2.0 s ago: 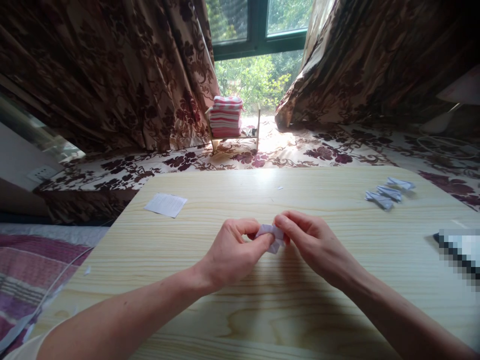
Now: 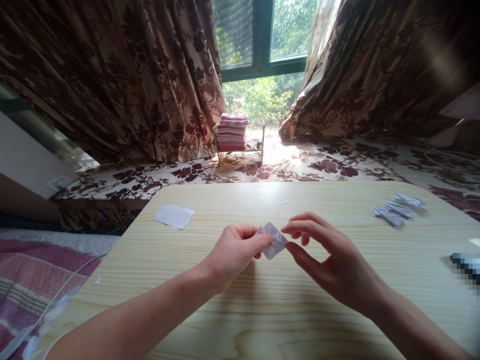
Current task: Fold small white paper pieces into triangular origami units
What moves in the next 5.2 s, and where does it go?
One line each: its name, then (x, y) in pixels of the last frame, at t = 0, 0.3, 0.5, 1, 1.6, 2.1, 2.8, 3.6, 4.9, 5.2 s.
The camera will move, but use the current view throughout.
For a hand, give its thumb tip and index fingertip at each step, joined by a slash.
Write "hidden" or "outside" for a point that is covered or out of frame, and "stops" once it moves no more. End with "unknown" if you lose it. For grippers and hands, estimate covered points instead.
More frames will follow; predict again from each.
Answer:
small folded white origami paper: (273, 240) (271, 241) (271, 241) (272, 245) (269, 249) (270, 248) (269, 247) (271, 246) (278, 243) (278, 246)
left hand: (280, 237)/(278, 251) (280, 238)/(276, 251) (280, 236)/(272, 253) (279, 240)/(277, 258) (274, 247)/(266, 263) (275, 248)/(273, 264) (278, 248)/(264, 265) (280, 248)/(266, 264) (278, 240)/(281, 247) (276, 239)/(279, 249)
right hand: (291, 242)/(282, 236) (291, 243)/(279, 239) (291, 244)/(277, 242) (289, 247)/(278, 247) (285, 253)/(280, 257) (283, 249)/(284, 259) (283, 248)/(286, 260) (281, 247)/(282, 255) (287, 239)/(288, 251) (288, 241)/(289, 253)

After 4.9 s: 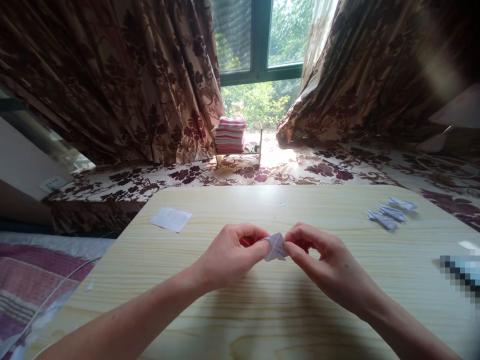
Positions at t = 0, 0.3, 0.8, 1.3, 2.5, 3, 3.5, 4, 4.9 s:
small folded white origami paper: (275, 247) (275, 250) (273, 247) (267, 252) (266, 255) (267, 260) (257, 238) (261, 240) (261, 242)
left hand: (275, 244)/(278, 251) (273, 243)/(276, 253) (273, 251)/(275, 260) (273, 254)/(266, 264) (269, 257)/(266, 263) (270, 257)/(266, 270) (265, 233)/(265, 242) (267, 233)/(269, 241) (267, 236)/(267, 245)
right hand: (284, 243)/(284, 255) (285, 245)/(286, 258) (281, 243)/(284, 257) (275, 249)/(278, 264) (275, 250)/(280, 270) (277, 249)/(280, 269) (286, 236)/(282, 249) (282, 244)/(281, 240) (282, 245)/(278, 252)

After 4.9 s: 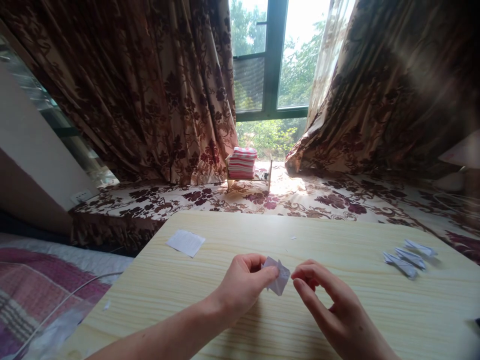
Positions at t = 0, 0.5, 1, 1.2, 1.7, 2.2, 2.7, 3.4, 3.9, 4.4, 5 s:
small folded white origami paper: (277, 276) (276, 276) (276, 276) (277, 276) (272, 268) (282, 279) (281, 276) (279, 282) (278, 287) (276, 282) (277, 286)
left hand: (283, 270)/(283, 280) (282, 271)/(283, 278) (282, 270)/(282, 279) (282, 270)/(282, 279) (279, 264)/(278, 273) (294, 275)/(290, 288) (290, 286)/(290, 296) (285, 291)/(288, 298) (284, 290)/(286, 302) (285, 290)/(283, 296) (286, 283)/(282, 295)
right hand: (297, 281)/(294, 288) (296, 282)/(294, 292) (295, 282)/(293, 292) (295, 282)/(293, 292) (302, 277)/(297, 273) (296, 286)/(295, 289) (296, 285)/(296, 293) (296, 293)/(292, 296) (296, 292)/(289, 297) (295, 292)/(290, 298) (296, 295)/(285, 293)

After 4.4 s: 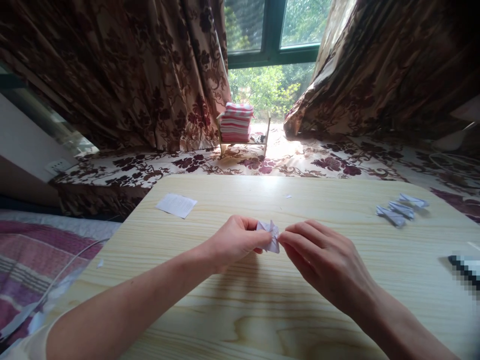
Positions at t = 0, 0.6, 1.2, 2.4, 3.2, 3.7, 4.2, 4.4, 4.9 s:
small folded white origami paper: (269, 236) (270, 239) (269, 228) (283, 227) (279, 230) (287, 221) (284, 225) (282, 227) (278, 234)
left hand: (277, 243)/(275, 247) (279, 236)/(274, 247) (275, 226)/(274, 242) (292, 228)/(284, 242) (287, 228)/(280, 244) (294, 226)/(298, 232) (294, 224)/(293, 232) (293, 228)/(287, 236) (287, 237)/(280, 243)
right hand: (287, 244)/(282, 249) (289, 246)/(277, 245) (292, 232)/(287, 243) (299, 229)/(297, 242) (290, 229)/(291, 245) (301, 219)/(297, 233) (299, 223)/(299, 240) (294, 227)/(296, 243) (290, 234)/(294, 250)

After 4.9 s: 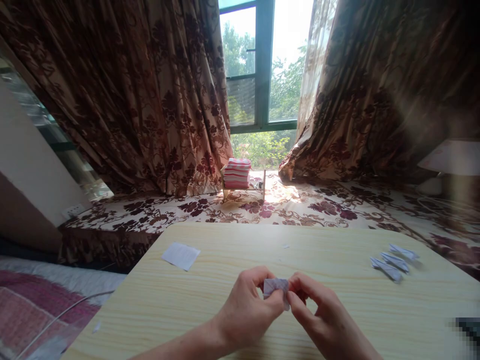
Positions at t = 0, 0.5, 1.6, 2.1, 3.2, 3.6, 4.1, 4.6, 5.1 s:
small folded white origami paper: (276, 290) (279, 286) (277, 284) (286, 301) (287, 305) (279, 283) (283, 278) stops
left hand: (283, 293)/(278, 300) (291, 286)/(285, 295) (286, 282)/(286, 298) (291, 297)/(290, 315) (291, 299)/(290, 323) (288, 283)/(288, 293) (291, 289)/(290, 295) (281, 276)/(284, 289) (284, 280)/(279, 300)
right hand: (287, 290)/(293, 308) (290, 282)/(298, 302) (291, 280)/(293, 295) (290, 286)/(290, 300) (292, 280)/(295, 300) (289, 281)/(294, 299) (292, 279)/(295, 294) (296, 275)/(298, 290) (291, 278)/(293, 295)

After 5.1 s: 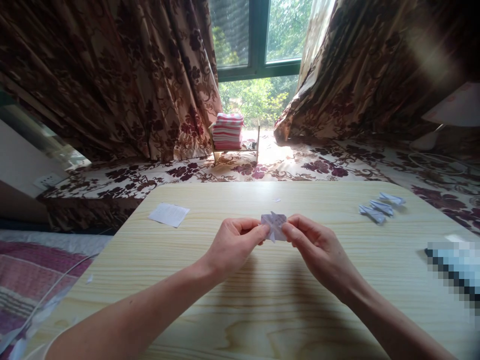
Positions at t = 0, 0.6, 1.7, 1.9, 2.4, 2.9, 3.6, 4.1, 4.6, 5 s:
small folded white origami paper: (274, 226) (279, 232) (272, 241) (273, 245) (276, 228) (273, 228) (276, 230) (279, 236) (274, 247) (275, 241)
left hand: (273, 228)/(267, 246) (279, 234)/(273, 248) (277, 230)/(270, 239) (277, 232)/(271, 242) (272, 236)/(267, 248) (279, 242)/(270, 255) (275, 236)/(267, 250) (276, 239)/(272, 251) (276, 238)/(273, 244) (274, 230)/(271, 239)
right hand: (281, 226)/(281, 241) (274, 236)/(266, 243) (276, 234)/(278, 249) (276, 236)/(277, 251) (283, 224)/(283, 238) (279, 228)/(280, 241) (276, 233)/(278, 246) (274, 235)/(279, 248) (269, 244)/(275, 260) (276, 234)/(279, 249)

